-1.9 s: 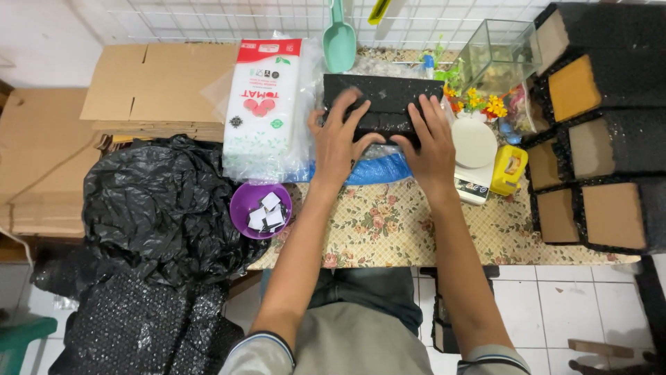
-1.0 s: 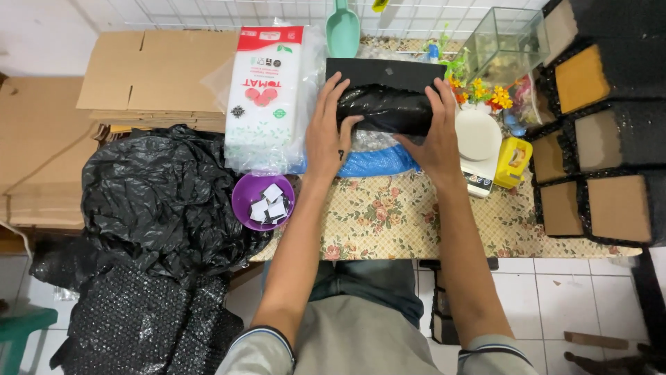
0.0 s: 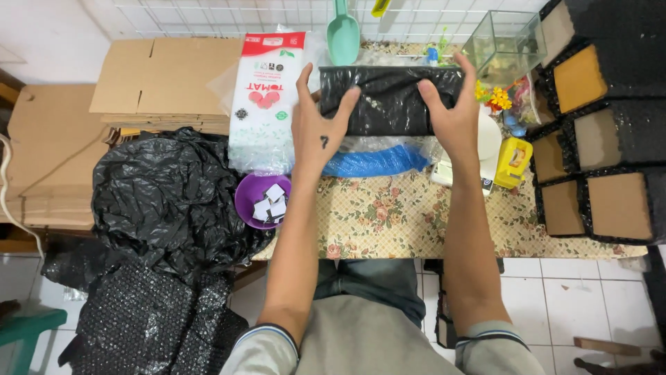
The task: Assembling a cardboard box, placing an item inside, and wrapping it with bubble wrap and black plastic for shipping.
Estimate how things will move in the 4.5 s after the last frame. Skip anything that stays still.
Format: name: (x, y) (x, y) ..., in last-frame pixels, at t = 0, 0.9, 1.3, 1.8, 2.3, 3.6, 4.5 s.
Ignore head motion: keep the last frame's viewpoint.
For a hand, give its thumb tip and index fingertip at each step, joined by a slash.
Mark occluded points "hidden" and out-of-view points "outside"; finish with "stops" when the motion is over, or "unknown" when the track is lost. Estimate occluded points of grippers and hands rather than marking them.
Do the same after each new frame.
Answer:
left hand: (355, 90)/(311, 65) (417, 129)/(414, 99) (426, 141)/(441, 132) (489, 173)/(498, 168) (511, 168)/(532, 156) (526, 166)/(534, 158) (525, 165)/(529, 157)
right hand: (424, 82)/(451, 54) (436, 74)/(430, 66) (470, 122)/(474, 112) (519, 180)/(532, 175) (516, 171)/(518, 174) (520, 181)/(532, 178) (517, 183)/(537, 178)

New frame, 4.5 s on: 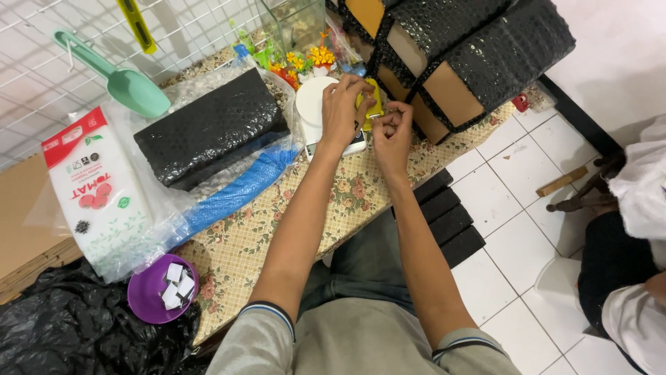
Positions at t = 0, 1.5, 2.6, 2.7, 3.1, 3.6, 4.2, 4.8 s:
box wrapped in black bubble wrap: (210, 129) (210, 129) (210, 129) (210, 129) (210, 129) (210, 133) (163, 163) (195, 157)
left hand: (374, 100)/(372, 92) (220, 165)/(219, 161) (157, 194)/(141, 184) (141, 196)/(119, 187) (192, 190)/(162, 199) (211, 161)/(197, 162) (65, 201)/(127, 148) (199, 192)/(161, 173)
right hand: (378, 120)/(389, 106) (245, 163)/(240, 131) (176, 175)/(175, 176) (204, 136)/(201, 138) (177, 98)/(178, 71) (171, 123)/(178, 94) (204, 194)/(132, 67) (201, 179)/(171, 199)

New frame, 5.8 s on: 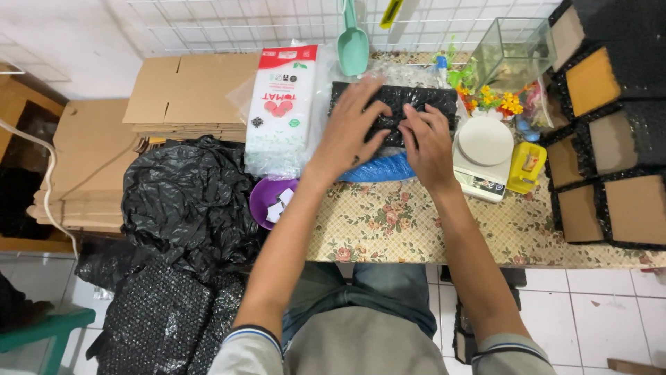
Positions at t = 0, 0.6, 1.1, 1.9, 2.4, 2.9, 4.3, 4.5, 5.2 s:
box wrapped in black bubble wrap: (393, 115) (390, 112) (387, 111) (388, 111) (389, 111) (388, 110) (390, 112) (391, 112) (498, 143)
left hand: (390, 131)/(389, 116) (387, 134)/(389, 129) (382, 126)/(382, 118) (380, 127)/(382, 128) (389, 134)/(383, 127) (390, 135)/(378, 143) (368, 139)/(380, 112) (366, 135)/(371, 105) (443, 134)/(429, 93)
right hand: (401, 124)/(407, 103) (390, 114)/(391, 116) (391, 116)/(388, 125) (390, 121)/(388, 118) (394, 118)/(396, 122) (392, 117)/(394, 121) (400, 151)/(429, 103) (408, 148)/(431, 103) (501, 171)/(613, 123)

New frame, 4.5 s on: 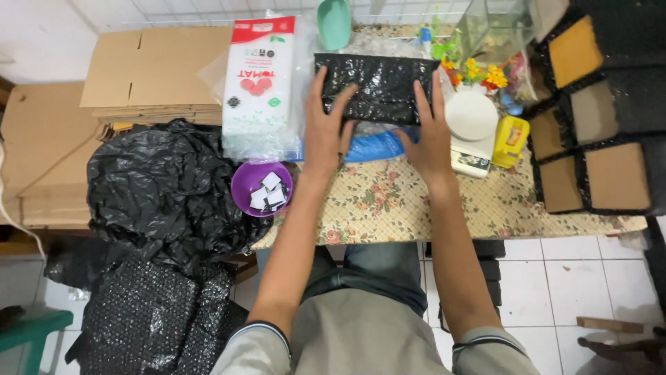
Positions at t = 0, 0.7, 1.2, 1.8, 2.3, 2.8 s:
box wrapped in black bubble wrap: (377, 90) (491, 118) (632, 70) outside outside outside
left hand: (351, 116)/(356, 82) (434, 110)/(417, 66) (530, 91)/(490, 43) outside outside outside
right hand: (394, 128)/(417, 80) (491, 147)/(601, 95) outside outside outside (621, 6)/outside

